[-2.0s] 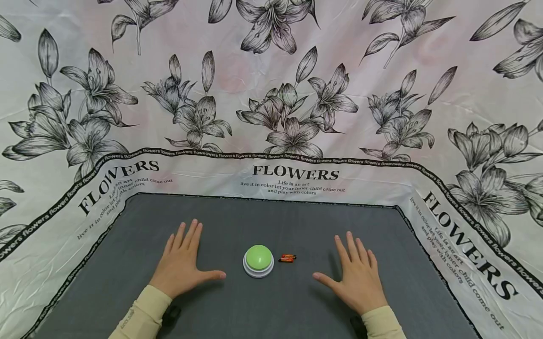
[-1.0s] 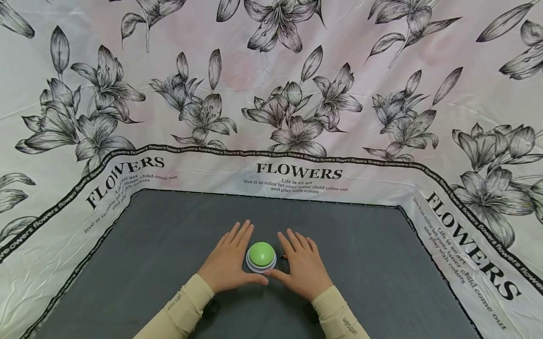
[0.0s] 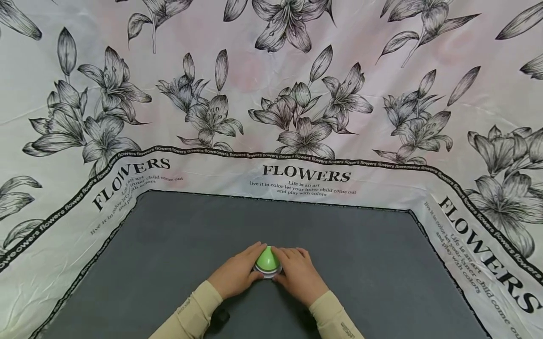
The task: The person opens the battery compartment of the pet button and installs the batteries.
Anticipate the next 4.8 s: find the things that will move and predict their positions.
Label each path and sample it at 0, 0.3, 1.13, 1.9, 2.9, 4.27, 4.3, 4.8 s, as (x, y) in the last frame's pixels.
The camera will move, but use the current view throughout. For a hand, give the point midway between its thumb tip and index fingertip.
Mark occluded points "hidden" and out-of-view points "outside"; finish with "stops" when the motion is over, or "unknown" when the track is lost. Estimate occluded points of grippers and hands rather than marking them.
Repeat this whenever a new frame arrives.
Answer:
left hand: (270, 257) (270, 258) (271, 246) (271, 260) stops

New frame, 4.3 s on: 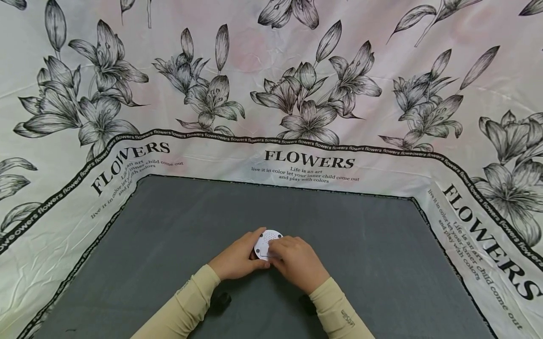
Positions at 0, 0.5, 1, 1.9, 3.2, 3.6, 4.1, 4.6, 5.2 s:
white battery cover: (267, 251) (267, 251) (296, 247) hidden (335, 261) stops
orange and black battery: hidden hidden hidden (297, 248) (273, 250) (270, 249) stops
right hand: (272, 254) (274, 256) (303, 252) (315, 245) (281, 249) (275, 249) stops

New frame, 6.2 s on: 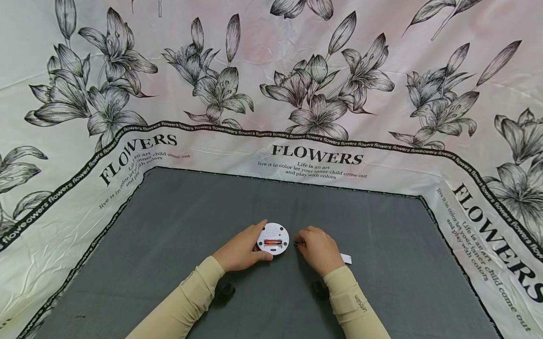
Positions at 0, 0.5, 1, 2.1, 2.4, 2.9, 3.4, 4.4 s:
white battery cover: (345, 259) (345, 259) (345, 259) (345, 259) (345, 259) (345, 259) (341, 255) (333, 248)
orange and black battery: (298, 244) (297, 236) (271, 243) stops
right hand: (301, 243) (298, 237) (273, 244) (272, 236) (274, 233) (280, 232) (324, 247) (337, 254)

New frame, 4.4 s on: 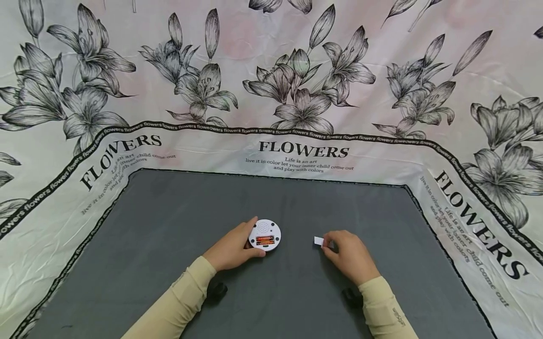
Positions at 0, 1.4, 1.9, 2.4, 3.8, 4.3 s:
green and white pet button: (265, 235) (262, 235) (263, 235) (264, 235) (271, 225) (270, 235)
white battery cover: (321, 241) (259, 240) (259, 240) (261, 241) hidden hidden
right hand: (326, 247) (270, 244) (271, 241) (271, 240) (281, 231) (281, 242)

